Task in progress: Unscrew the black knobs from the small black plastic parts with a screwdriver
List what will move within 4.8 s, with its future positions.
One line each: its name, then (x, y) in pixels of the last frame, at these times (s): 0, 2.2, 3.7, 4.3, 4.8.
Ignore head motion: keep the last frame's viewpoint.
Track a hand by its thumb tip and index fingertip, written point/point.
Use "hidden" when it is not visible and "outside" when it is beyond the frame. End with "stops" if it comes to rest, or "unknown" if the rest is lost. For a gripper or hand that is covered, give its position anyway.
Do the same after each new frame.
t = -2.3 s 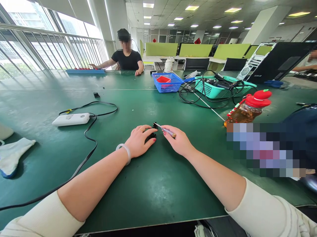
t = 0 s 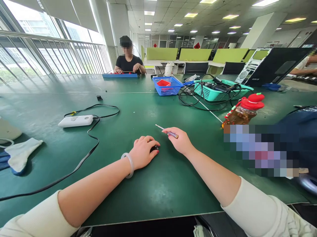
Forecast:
small black plastic part: (154, 148) (68, 157) (73, 162) stops
small black knob: hidden (60, 155) hidden (66, 157) (69, 156)
left hand: (157, 150)/(159, 147) (68, 155)/(67, 153) (71, 154)/(73, 147) (73, 155)/(74, 153) (74, 158)/(73, 152)

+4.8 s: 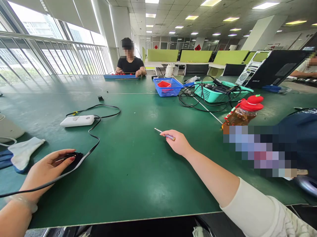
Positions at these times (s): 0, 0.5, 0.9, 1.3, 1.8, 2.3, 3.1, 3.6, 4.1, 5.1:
small screwdriver with lilac handle: (166, 135) (166, 134) (166, 134) (166, 134) (166, 135) (166, 135) (166, 134) (166, 135) (168, 136) (168, 149)
small black plastic part: (75, 161) (76, 159) (76, 158) (77, 159) (74, 159) (75, 157) (73, 159) (149, 162) (154, 140) (152, 139)
small black knob: (71, 155) (74, 155) (73, 154) (72, 155) (72, 157) (76, 153) (73, 156) (149, 159) (153, 138) (152, 137)
left hand: (75, 157)/(74, 152) (72, 155)/(72, 151) (76, 152)/(75, 149) (73, 153)/(76, 150) (68, 154)/(67, 151) (79, 155)/(81, 145) (79, 157)/(77, 152) (152, 167)/(155, 160) (156, 143)/(156, 135) (155, 144)/(155, 134)
right hand: (168, 138)/(160, 136) (168, 138)/(160, 136) (168, 138)/(160, 136) (168, 138)/(160, 136) (168, 138)/(160, 136) (168, 138)/(160, 136) (167, 138)/(159, 135) (162, 137)/(160, 138) (165, 136)/(163, 138) (161, 148)/(162, 153)

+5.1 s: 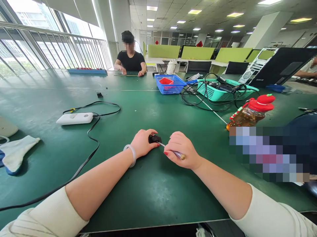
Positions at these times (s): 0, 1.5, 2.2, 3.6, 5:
small screwdriver with lilac handle: (173, 151) (169, 158) (169, 157) (171, 155) (177, 135)
right hand: (165, 151)/(167, 155) (159, 155)/(166, 158) (159, 154)/(166, 157) (161, 151)/(167, 155) (172, 128)/(171, 138)

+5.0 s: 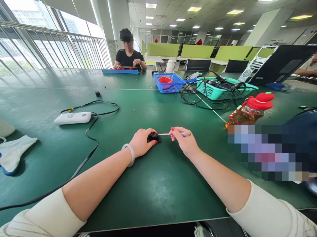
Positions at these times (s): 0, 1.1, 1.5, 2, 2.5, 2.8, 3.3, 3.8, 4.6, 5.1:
small screwdriver with lilac handle: (175, 134) (176, 140) (170, 150) (171, 142) (171, 147) (174, 141) (177, 132) (176, 131) (172, 134) (172, 135)
small black knob: (154, 135) (154, 136) (154, 135) (154, 135) (154, 134) (154, 132) (159, 129) (161, 130) stops
right hand: (170, 127)/(169, 137) (169, 134)/(170, 144) (161, 148)/(164, 153) (165, 140)/(166, 145) (162, 145)/(164, 151) (167, 139)/(166, 145) (168, 129)/(170, 134) (175, 125)/(171, 130) (167, 132)/(165, 138) (168, 133)/(166, 138)

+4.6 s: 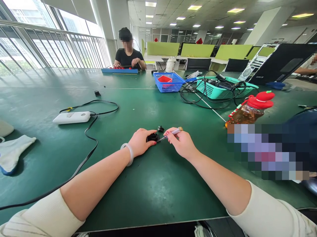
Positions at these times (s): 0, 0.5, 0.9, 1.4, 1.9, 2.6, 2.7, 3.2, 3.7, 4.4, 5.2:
small screwdriver with lilac handle: (171, 134) (172, 134) (173, 132) (169, 137) (167, 136) (163, 144) (163, 144) (165, 140) (166, 134) (172, 127) (176, 131)
left hand: (155, 142)/(156, 132) (155, 142)/(156, 132) (154, 142)/(156, 131) (155, 142)/(157, 131) (155, 142)/(157, 132) (155, 142)/(156, 132) (155, 142)/(157, 131) (155, 142)/(158, 133) (155, 142)/(157, 133) (145, 133)/(149, 128) (159, 145)/(161, 136)
right hand: (166, 132)/(165, 137) (167, 133)/(165, 137) (167, 133)/(170, 121) (168, 138)/(165, 130) (164, 139)/(163, 132) (164, 144)/(159, 144) (162, 145)/(158, 144) (165, 140)/(162, 138) (169, 134)/(163, 130) (176, 128)/(170, 124) (180, 128)/(179, 123)

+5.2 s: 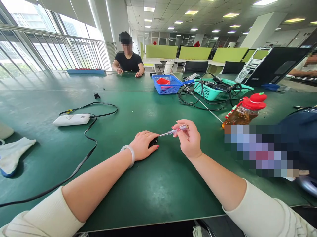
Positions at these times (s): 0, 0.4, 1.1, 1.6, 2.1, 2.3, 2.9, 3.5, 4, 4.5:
small black plastic part: (153, 142) (154, 142) (99, 165) (66, 155) (53, 158) (53, 158) (53, 158) (57, 157) stops
small black knob: hidden hidden hidden hidden (53, 148) (47, 150) (43, 155) (48, 152) (53, 154) (55, 155)
left hand: (158, 145)/(160, 137) (158, 144)/(158, 138) (104, 168)/(107, 159) (71, 153)/(71, 143) (58, 150)/(58, 143) (52, 150)/(51, 145) (43, 153)/(51, 147) (50, 151)/(53, 145) (54, 153)/(58, 147) (52, 153)/(60, 147)

